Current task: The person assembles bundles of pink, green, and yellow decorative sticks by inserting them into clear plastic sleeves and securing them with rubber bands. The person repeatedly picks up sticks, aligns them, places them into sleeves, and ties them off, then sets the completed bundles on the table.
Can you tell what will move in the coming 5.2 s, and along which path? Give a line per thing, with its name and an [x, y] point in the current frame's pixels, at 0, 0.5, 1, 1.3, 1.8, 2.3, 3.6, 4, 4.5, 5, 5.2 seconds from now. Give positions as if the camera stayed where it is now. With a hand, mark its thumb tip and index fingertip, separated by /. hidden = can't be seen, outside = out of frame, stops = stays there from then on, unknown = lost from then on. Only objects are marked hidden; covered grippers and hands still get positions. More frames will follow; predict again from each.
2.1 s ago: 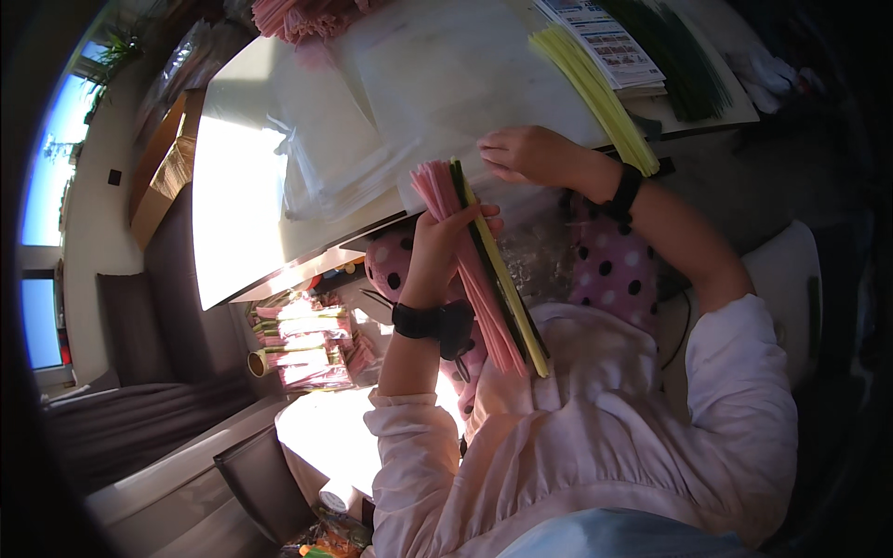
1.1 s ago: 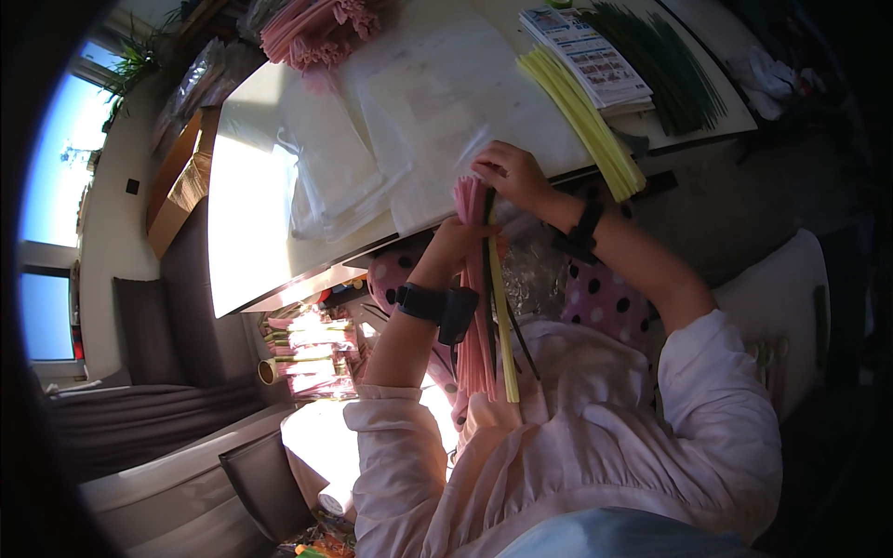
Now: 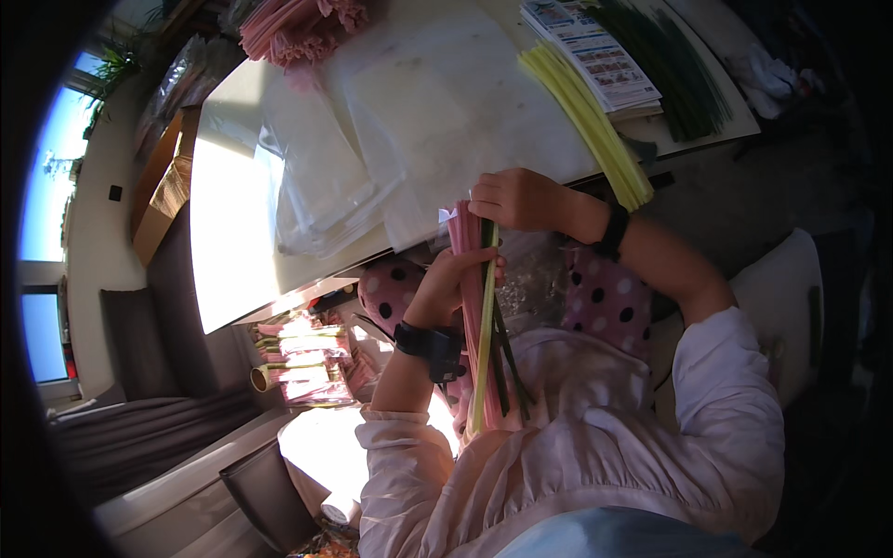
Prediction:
bundle of pink, green and yellow sticks: [479, 310] [479, 309] [491, 301] [491, 292] [488, 294] [492, 288] [496, 228] [498, 229] [498, 216] [499, 255] [492, 243]
clear plastic sleeve: [465, 198] [468, 190] [474, 183] [473, 180] [470, 188] [477, 196] [482, 188] [487, 190] [495, 195] [491, 229] [488, 230]
left hand: [488, 250]/[493, 248] [493, 291]/[502, 278] [501, 269]/[507, 272] [502, 264]/[506, 271] [496, 269]/[501, 275] [501, 256]/[506, 257] [514, 247]/[533, 248] [521, 261]/[544, 267] [526, 259]/[544, 261] [531, 299]/[540, 284] [519, 282]/[530, 273]
right hand: [488, 217]/[479, 208] [483, 218]/[460, 211] [498, 220]/[483, 205] [515, 210]/[527, 201] [513, 220]/[518, 224] [502, 232]/[513, 237] [511, 275]/[512, 269] [529, 287]/[537, 290] [531, 296]/[541, 296] [494, 177]/[499, 185] [502, 181]/[498, 194]

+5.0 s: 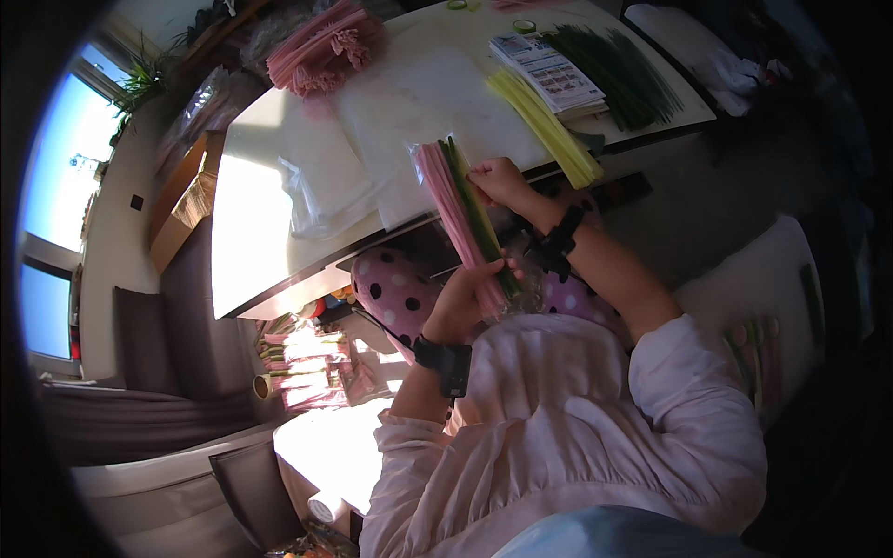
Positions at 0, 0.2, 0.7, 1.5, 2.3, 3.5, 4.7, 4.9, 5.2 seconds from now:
bundle of pink, green and yellow sticks: [466, 226] [461, 217] [460, 185] [468, 128] [485, 121] [480, 125] [466, 124] stops
clear plastic sleeve: [463, 212] [461, 213] [461, 186] [475, 140] [490, 139] [483, 134] [472, 136] [474, 142] [474, 142]
left hand: [495, 261]/[504, 252] [484, 248]/[495, 243] [492, 259]/[466, 191] [490, 205]/[490, 161] [494, 188]/[495, 153] [494, 197]/[505, 170] [509, 190]/[507, 159] [510, 198]/[504, 163] [499, 202]/[493, 168]
right hand: [468, 176]/[474, 183] [474, 178]/[472, 189] [502, 190]/[494, 199] [523, 204]/[519, 215] [528, 207]/[524, 217] [466, 97]/[469, 71] [663, 117]/[670, 127] [660, 112]/[666, 121] [662, 122]/[670, 130]

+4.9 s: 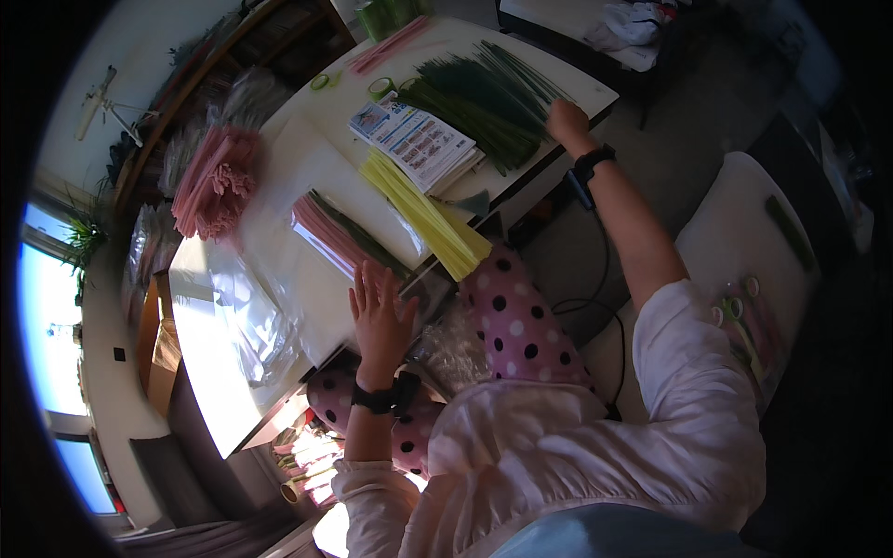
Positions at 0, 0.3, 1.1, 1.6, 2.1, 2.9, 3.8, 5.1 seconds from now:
clear plastic sleeve: [357, 248] [357, 248] [357, 248] [357, 248] [357, 248] [366, 256] [363, 271] [365, 267]
thin dark green stem wire: hidden [530, 92] [537, 94] [445, 189] [371, 314] [500, 312] hidden hidden
left hand: [410, 300]/[390, 270] [396, 315]/[376, 288] [392, 331]/[373, 309] [380, 298]/[392, 280] [394, 317]/[414, 309] [415, 311]/[425, 321] [403, 340]/[411, 334] [389, 326]/[400, 330]
right hand: [552, 117]/[561, 125] [558, 126]/[569, 133] [567, 122]/[574, 133] [512, 229]/[509, 234] [479, 333]/[472, 341] [557, 355]/[553, 362] [413, 338]/[413, 330] [493, 278]/[494, 277]

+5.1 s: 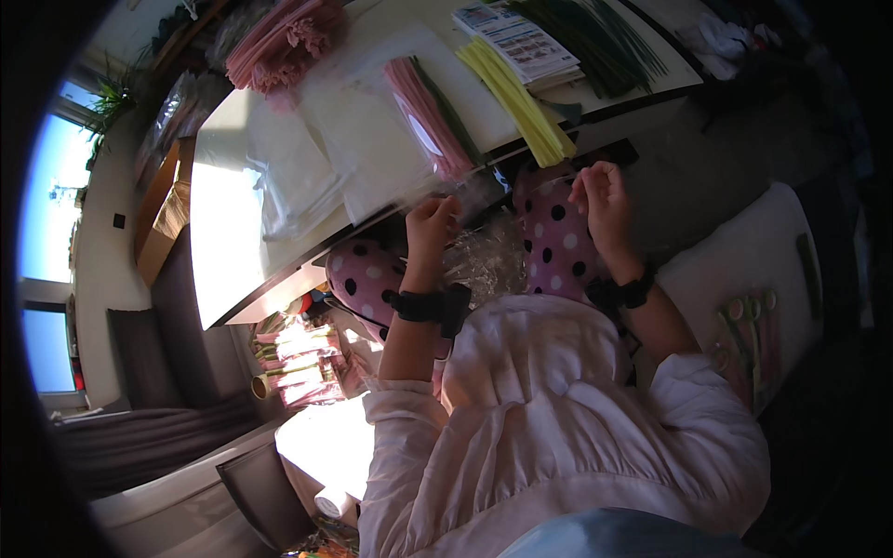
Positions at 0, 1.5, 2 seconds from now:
bundle of pink, green and yellow sticks: [433, 117] [359, 78] [366, 73]
clear plastic sleeve: [441, 137] [356, 72] [363, 65]
left hand: [451, 199]/[459, 208] outside [306, 15]/[311, 9]
right hand: [575, 177]/[575, 178] outside outside

